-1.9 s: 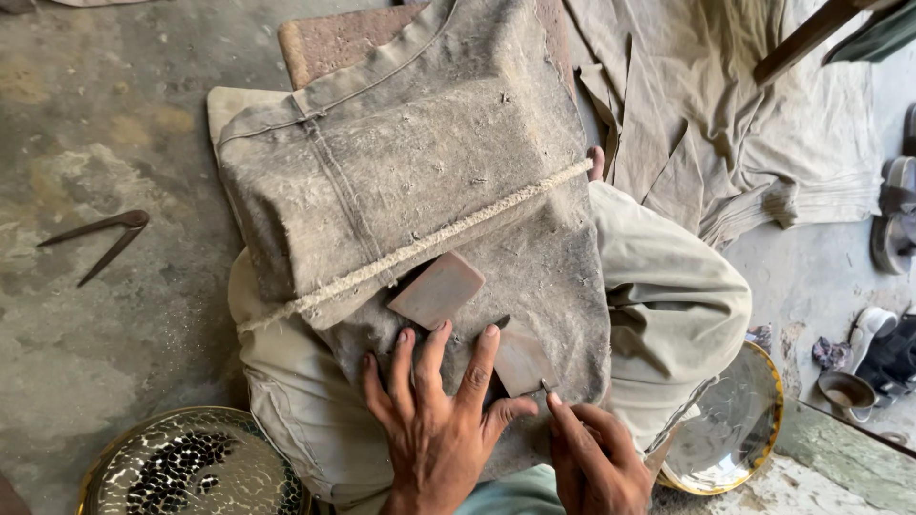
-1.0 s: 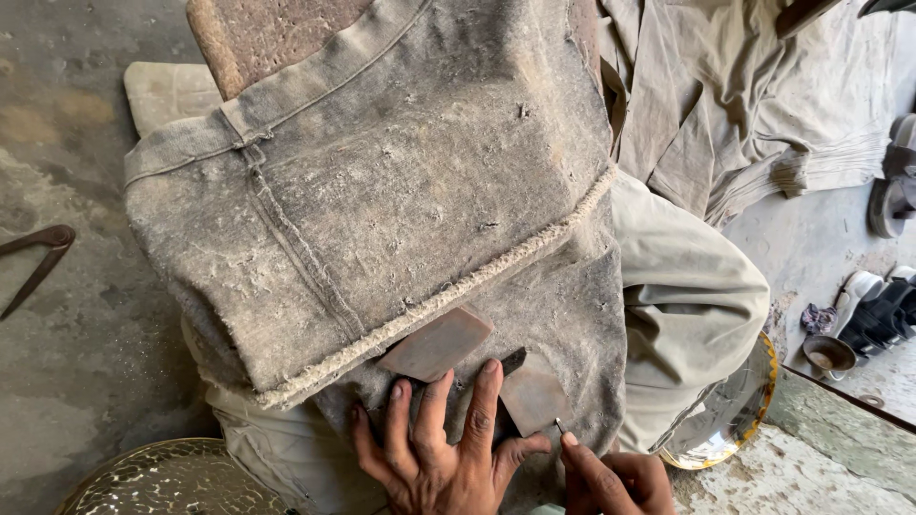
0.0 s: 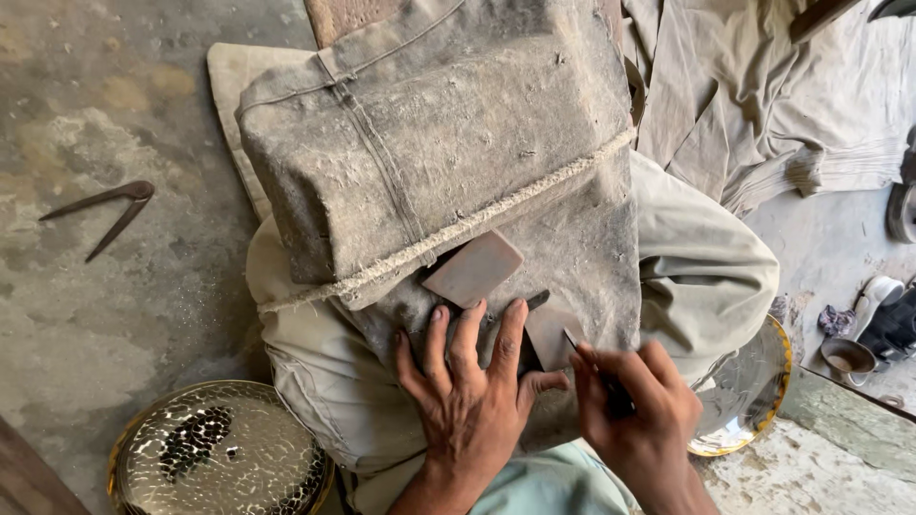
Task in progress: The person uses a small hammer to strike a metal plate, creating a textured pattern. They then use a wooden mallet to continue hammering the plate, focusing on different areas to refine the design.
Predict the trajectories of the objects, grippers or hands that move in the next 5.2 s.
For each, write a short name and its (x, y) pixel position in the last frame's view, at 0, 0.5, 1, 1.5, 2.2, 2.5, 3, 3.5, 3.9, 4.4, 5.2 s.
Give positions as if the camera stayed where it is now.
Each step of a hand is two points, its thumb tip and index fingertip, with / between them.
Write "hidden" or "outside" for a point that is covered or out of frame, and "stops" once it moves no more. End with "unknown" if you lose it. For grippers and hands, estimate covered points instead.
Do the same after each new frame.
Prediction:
small metal engraving chisel: (575, 343) (581, 361) (575, 330) (588, 360) (591, 363) (588, 352) (589, 351) (581, 325) (584, 325) (593, 360) (590, 349)
right hand: (584, 366)/(590, 358) (586, 368)/(585, 351) (587, 362)/(587, 345) (598, 363)/(598, 346) (598, 373)/(602, 355) (592, 363)/(597, 346) (597, 360)/(596, 344) (593, 356)/(598, 340) (596, 355)/(602, 342) stops

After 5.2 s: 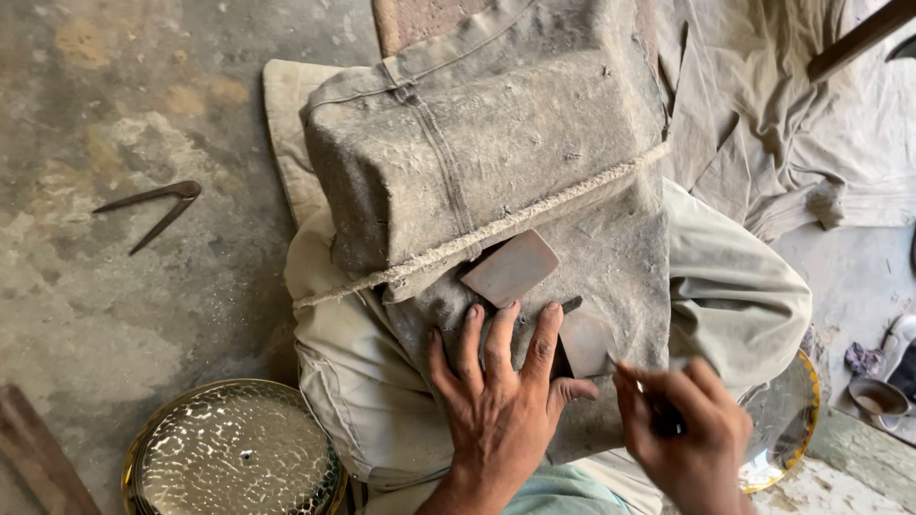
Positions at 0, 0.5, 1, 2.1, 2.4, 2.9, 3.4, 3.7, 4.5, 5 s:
small metal engraving chisel: (617, 365) (648, 385) (634, 404) hidden hidden hidden hidden hidden hidden (615, 322)
right hand: (624, 378)/(627, 364) (643, 415)/(661, 391) (623, 408)/(632, 375) (622, 375)/(615, 348) (611, 369)/(608, 345) (623, 361)/(620, 343) (619, 353)/(615, 335) (626, 365)/(620, 344) (632, 362)/(626, 343) (632, 350)/(627, 336)

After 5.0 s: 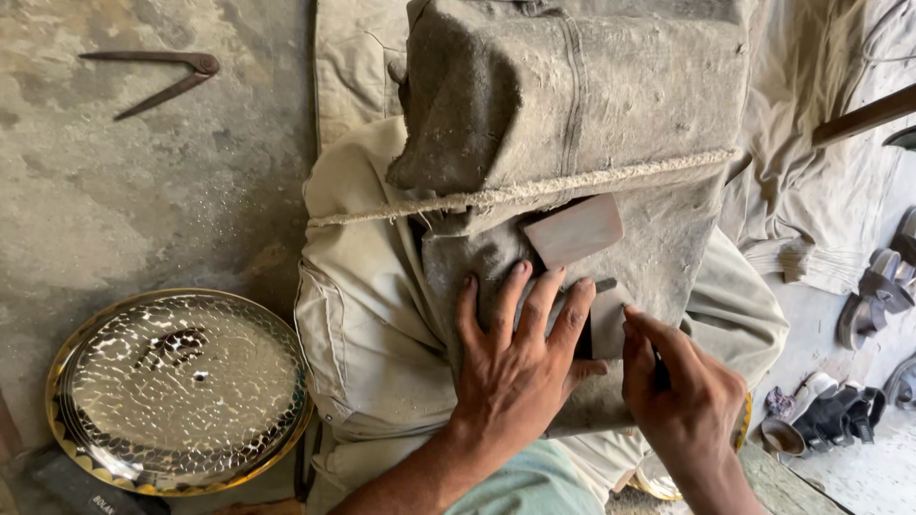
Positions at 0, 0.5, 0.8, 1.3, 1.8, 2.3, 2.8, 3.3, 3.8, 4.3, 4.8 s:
small metal engraving chisel: (627, 318) (652, 366) (622, 373) (621, 392) (615, 376) (616, 359) (610, 359) (600, 339) (606, 320) (602, 338) (603, 364)
right hand: (638, 348)/(636, 334) (637, 370)/(651, 340) (620, 400)/(636, 363) (611, 409)/(632, 377) (622, 399)/(636, 379) (621, 368)/(632, 349) (616, 372)/(626, 353) (610, 367)/(616, 347) (614, 352)/(624, 336) (610, 359)/(616, 343) (613, 367)/(622, 355)

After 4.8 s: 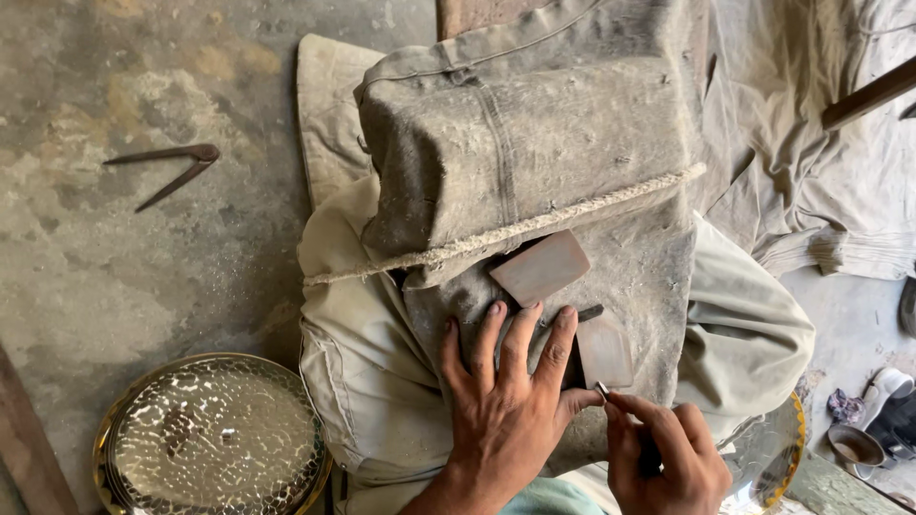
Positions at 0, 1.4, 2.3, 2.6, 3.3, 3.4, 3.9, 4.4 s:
small metal engraving chisel: (605, 392) (603, 342) (607, 351) (606, 338) (602, 347) (609, 307) (534, 413) (558, 394)
left hand: (600, 398)/(567, 315) (602, 397)/(572, 316) (605, 397)/(574, 315) (604, 397)/(572, 314) (593, 386)/(563, 311) (578, 376)/(550, 319) (540, 416)/(537, 380) (564, 415)/(573, 391)
right hand: (616, 395)/(623, 381) (614, 366)/(623, 363) (618, 374)/(627, 369) (617, 360)/(625, 357) (605, 362)/(616, 349) (613, 345)/(629, 324) (529, 407)/(520, 379) (539, 407)/(547, 378)

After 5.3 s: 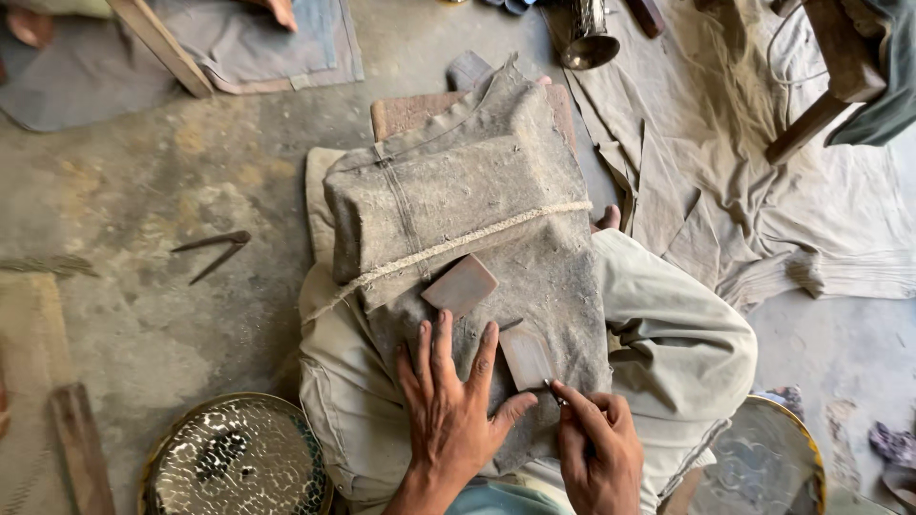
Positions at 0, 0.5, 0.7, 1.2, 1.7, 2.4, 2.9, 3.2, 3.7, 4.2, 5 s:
small metal engraving chisel: (555, 393) (562, 403) (559, 398) (551, 378) (540, 354) (551, 356) (550, 343) (556, 356) (544, 341) (548, 366) (607, 337)
left hand: (534, 399)/(492, 326) (538, 405)/(499, 333) (539, 405)/(499, 335) (539, 401)/(503, 333) (540, 399)/(510, 332) (542, 393)/(510, 325) (543, 394)/(510, 325) (543, 391)/(510, 322) (543, 391)/(511, 323) (541, 397)/(509, 326) (550, 393)/(517, 315)
right hand: (566, 416)/(561, 383) (565, 425)/(567, 394) (568, 418)/(566, 395) (564, 401)/(558, 375) (558, 383)/(550, 361) (566, 380)/(558, 358) (566, 371)/(559, 355) (568, 375)/(564, 358) (563, 373)/(556, 355) (561, 386)/(557, 367) (579, 332)/(592, 312)

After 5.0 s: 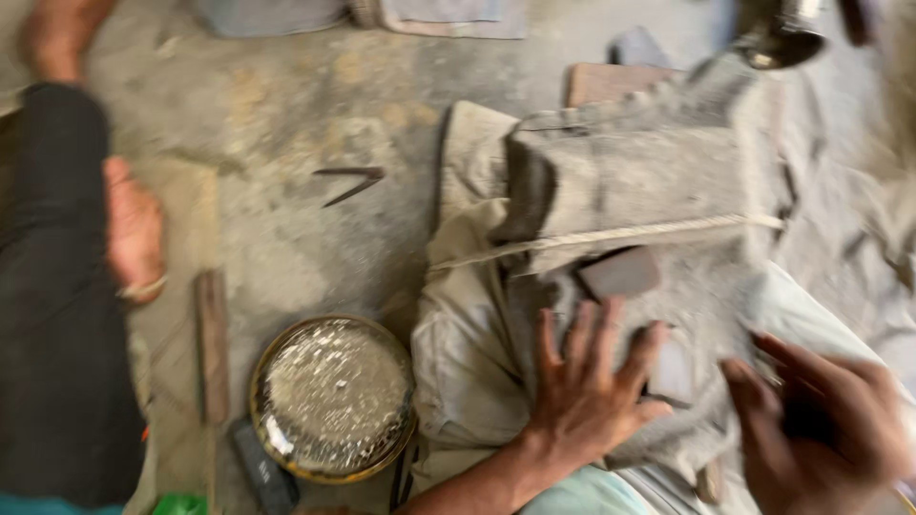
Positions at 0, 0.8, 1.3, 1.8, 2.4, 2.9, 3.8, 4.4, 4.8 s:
small metal engraving chisel: (770, 375) (706, 320) (669, 290) (706, 230) (754, 151) (743, 356) (829, 346) (784, 311) (794, 345)
worn grey sharpening stone: (668, 368) (331, 258) stops
reddish-brown sharpening stone: (620, 273) (620, 273) (618, 267) (633, 264) (651, 98) stops
gold-rimmed patterned metal plate: (334, 398) (334, 398) (334, 398) (334, 398) (336, 386) (332, 375) (655, 297) (623, 311) (618, 306)
beige braided rope: (608, 236) (608, 236) (608, 236) (608, 236) (608, 236) (608, 236) (608, 236) (747, 208) (656, 275)
left hand: (669, 411)/(660, 324) (359, 258)/(302, 225) (310, 306)/(274, 286) (436, 383)/(428, 357) (292, 439)/(251, 442) (251, 399)/(239, 409) (463, 317)/(478, 307) (744, 317)/(756, 296) (570, 300)/(569, 271)
right hand: (732, 360)/(757, 344) (702, 360)/(705, 335) (597, 283)/(672, 229) (604, 289)/(668, 219) (693, 145)/(719, 123) (718, 350)/(719, 327) (821, 299)/(803, 309) (765, 280)/(767, 257) (785, 321)/(777, 306)

